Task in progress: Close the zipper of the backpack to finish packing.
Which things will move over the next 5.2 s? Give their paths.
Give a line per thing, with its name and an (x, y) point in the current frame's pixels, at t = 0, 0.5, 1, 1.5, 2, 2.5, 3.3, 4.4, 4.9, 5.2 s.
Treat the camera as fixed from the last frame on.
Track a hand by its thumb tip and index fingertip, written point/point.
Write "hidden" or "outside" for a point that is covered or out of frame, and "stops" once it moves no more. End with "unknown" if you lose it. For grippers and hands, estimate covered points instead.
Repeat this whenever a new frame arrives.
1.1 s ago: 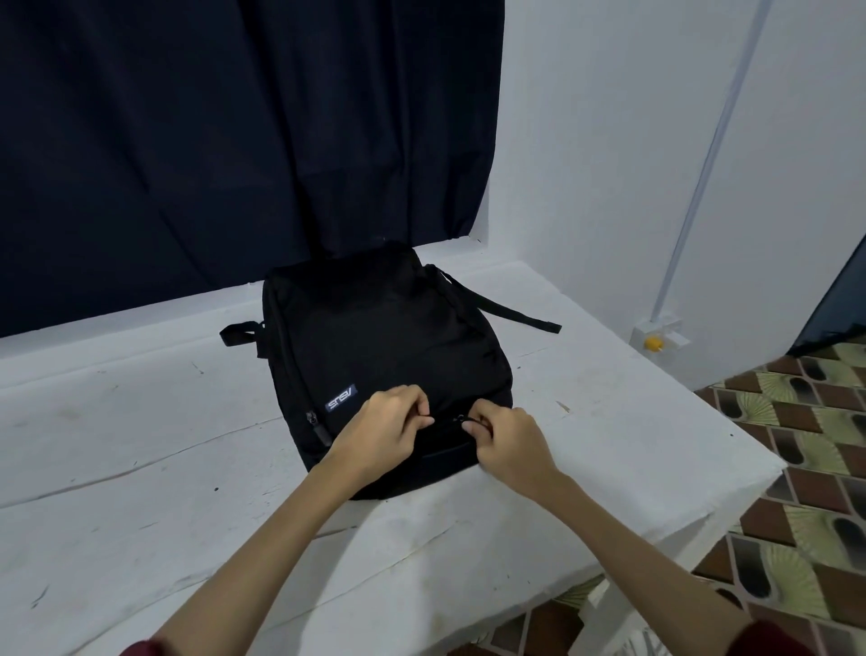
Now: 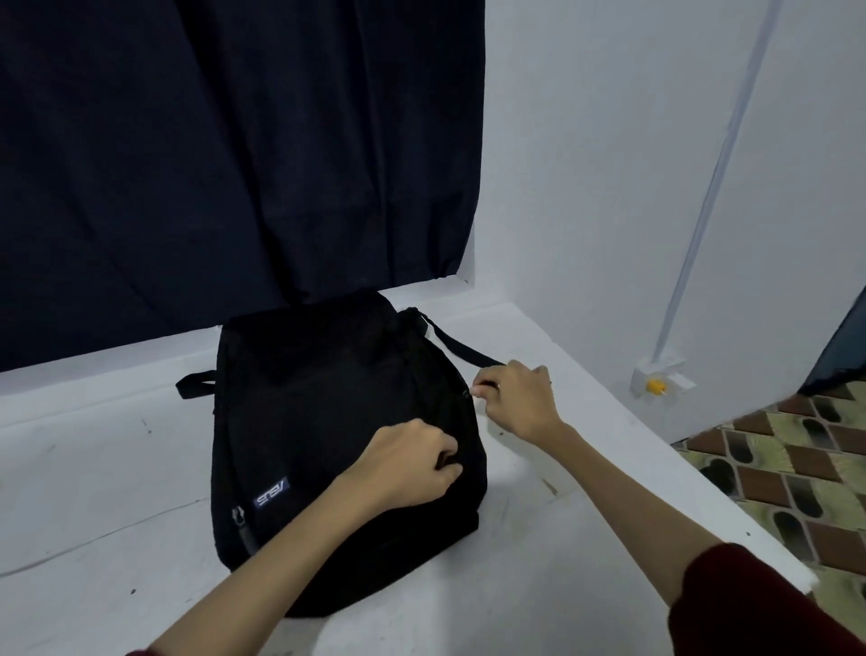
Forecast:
black backpack: (345, 446) (345, 431) (339, 425) (340, 435) (333, 444) (213, 408) (152, 304) (146, 296) (157, 296) (142, 299)
left hand: (465, 456)/(436, 468) (460, 404)/(431, 405) (433, 396)/(397, 389) (398, 429)/(385, 429) (286, 543)/(265, 556) outside outside/(6, 208) outside/(17, 205) outside (43, 171)/(66, 182)
right hand: (480, 380)/(472, 390) (461, 351)/(460, 362) (424, 311)/(425, 318) (453, 395)/(437, 362) (477, 437)/(454, 432) (381, 332)/(352, 308) (238, 166)/(244, 177) (175, 139)/(190, 172) (164, 142)/(194, 154) (150, 164)/(162, 188)

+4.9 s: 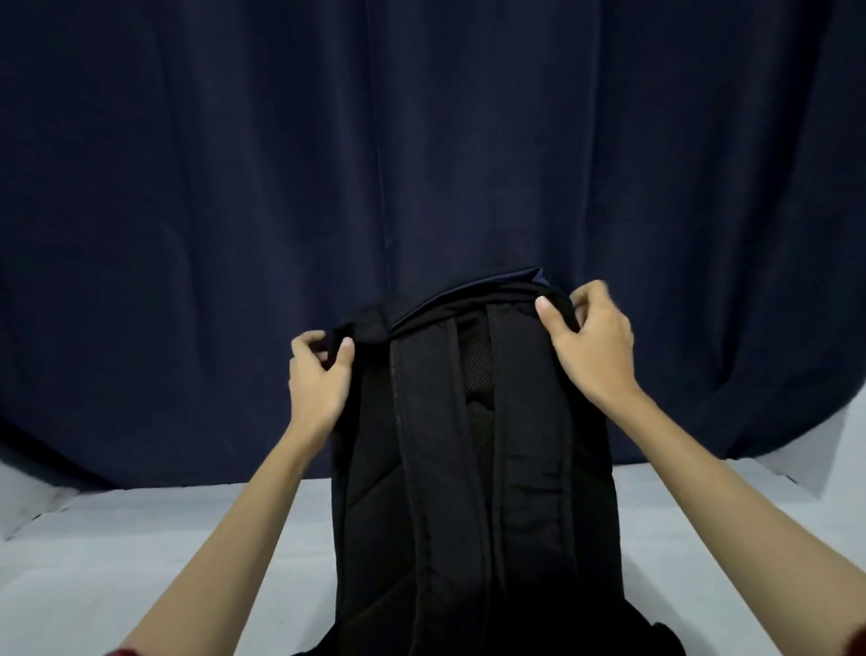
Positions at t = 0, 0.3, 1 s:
black backpack: (474, 473) (473, 485) (467, 490)
left hand: (347, 338)/(331, 338) (411, 320)/(426, 333) (388, 320)/(398, 295)
right hand: (541, 297)/(565, 311) (520, 320)/(531, 351) (530, 302)/(522, 311)

